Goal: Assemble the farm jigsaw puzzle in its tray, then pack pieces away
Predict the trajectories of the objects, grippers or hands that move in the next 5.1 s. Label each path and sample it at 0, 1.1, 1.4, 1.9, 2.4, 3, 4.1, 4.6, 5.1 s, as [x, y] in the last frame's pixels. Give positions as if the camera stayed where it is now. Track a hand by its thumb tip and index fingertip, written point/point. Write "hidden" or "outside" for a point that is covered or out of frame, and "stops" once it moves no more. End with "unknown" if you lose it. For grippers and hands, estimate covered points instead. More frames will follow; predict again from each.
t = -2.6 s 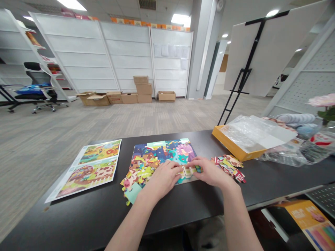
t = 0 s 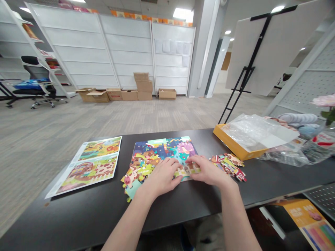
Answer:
fence corner puzzle piece: [193, 169] [202, 171] stops
mint green puzzle piece: [133, 190] [133, 190] [136, 188] [140, 187] [134, 185] [113, 173] hidden hidden hidden
left hand: [182, 176]/[183, 169] [179, 182]/[182, 174] [176, 177]/[176, 162] [148, 195]/[150, 166] [131, 195]/[136, 168] [109, 180]/[112, 160] [130, 184]/[132, 166] [118, 171]/[117, 166] [124, 176]/[126, 163]
right hand: [194, 175]/[186, 166] [199, 173]/[197, 170] [199, 165]/[197, 161] [178, 162]/[179, 165] [158, 170]/[158, 169] [148, 176]/[144, 166] [192, 154]/[195, 152] [195, 152]/[199, 152] [194, 152]/[198, 153]

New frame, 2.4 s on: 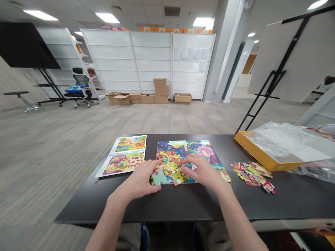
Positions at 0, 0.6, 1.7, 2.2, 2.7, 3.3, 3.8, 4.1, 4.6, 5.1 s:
mint green puzzle piece: [159, 178] [143, 165] hidden hidden hidden hidden hidden hidden hidden hidden
teal and lime puzzle piece: hidden hidden hidden hidden hidden hidden [164, 164] [165, 165] [150, 166] [145, 184]
brown and cream puzzle piece: hidden hidden hidden hidden hidden [161, 168] [147, 165] hidden hidden hidden
left hand: [158, 186]/[162, 163] [141, 170]/[144, 154] [158, 176]/[158, 161] [148, 163]/[146, 160] [152, 169]/[154, 158] [163, 172]/[164, 163] [142, 168]/[145, 160] [160, 167]/[165, 159] [150, 172]/[152, 158] [154, 170]/[158, 162]
right hand: [182, 168]/[182, 167] [172, 172]/[169, 162] [212, 158]/[215, 156] [215, 156]/[219, 157] [214, 156]/[218, 157] [213, 156]/[217, 157] [213, 156]/[217, 156] [213, 156]/[217, 156] [213, 156]/[217, 157] [196, 160]/[195, 156]

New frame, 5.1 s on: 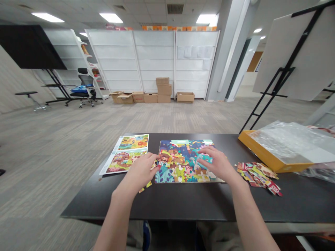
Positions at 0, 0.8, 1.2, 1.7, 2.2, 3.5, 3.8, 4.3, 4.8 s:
fence edge puzzle piece: hidden hidden [176, 170] [176, 170] [176, 169] [184, 178] [186, 176] [214, 177] [218, 178]
left hand: [156, 169]/[160, 160] [162, 161]/[163, 155] [151, 155]/[151, 151] [168, 174]/[170, 161] [170, 174]/[172, 163] [189, 177]/[185, 166] [185, 180]/[189, 165] [213, 182]/[217, 179] [216, 184]/[217, 183]
right hand: [198, 159]/[198, 156] [183, 179]/[179, 169] [182, 170]/[181, 161] [179, 181]/[176, 160] [182, 175]/[180, 165] [199, 178]/[196, 164] [218, 178]/[214, 165] [224, 181]/[216, 168] [224, 180]/[218, 171]

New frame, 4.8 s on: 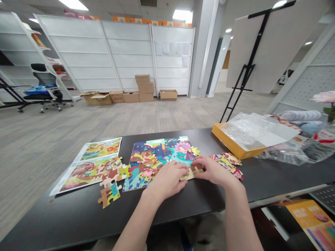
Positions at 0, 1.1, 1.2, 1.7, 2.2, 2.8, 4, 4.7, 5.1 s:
fence corner puzzle piece: [198, 169] [187, 175] stops
fence and grass puzzle piece: hidden hidden [162, 178] [162, 178] [166, 179] [179, 175] [178, 175] [162, 181] [162, 181]
left hand: [187, 181]/[189, 179] [172, 168]/[179, 163] [161, 164]/[168, 161] [163, 182]/[166, 170] [170, 183]/[174, 173] [180, 182]/[179, 179] [178, 180]/[178, 178] [142, 176]/[146, 174] [138, 165]/[141, 155]
right hand: [196, 175]/[192, 167] [197, 157]/[197, 153] [196, 153]/[198, 150] [203, 152]/[203, 149] [188, 167]/[186, 163] [190, 163]/[188, 161] [199, 164]/[199, 166] [194, 153]/[194, 156] [186, 152]/[186, 156]

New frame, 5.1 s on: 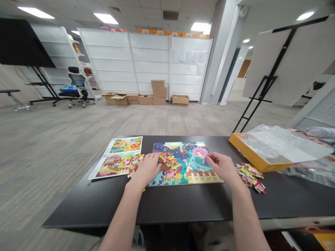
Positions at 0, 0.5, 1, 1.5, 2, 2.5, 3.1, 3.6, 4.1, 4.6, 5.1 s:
pink and red puzzle piece: hidden hidden hidden hidden hidden hidden hidden hidden [136, 166] [116, 167] [146, 155]
left hand: [159, 163]/[161, 155] [159, 164]/[163, 154] [179, 177]/[183, 163] [130, 158]/[126, 152] [128, 165]/[123, 159] [140, 174]/[138, 170] [128, 170]/[129, 168] [139, 172]/[140, 164] [138, 170]/[137, 161] [122, 168]/[118, 162] [144, 158]/[141, 150]
right hand: [207, 157]/[206, 161] [207, 157]/[207, 161] [186, 166]/[184, 164] [197, 162]/[196, 162] stops

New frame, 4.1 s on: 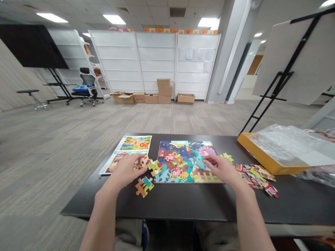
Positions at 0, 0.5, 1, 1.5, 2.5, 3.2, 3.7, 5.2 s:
pink and red puzzle piece: [143, 162] [124, 163] [152, 153] stops
left hand: [145, 167]/[143, 158] [130, 164]/[125, 158] [151, 156]/[148, 148] [141, 158]/[143, 153] [142, 169]/[142, 159] [162, 162]/[160, 156] [155, 173]/[155, 162] [174, 163]/[177, 156]

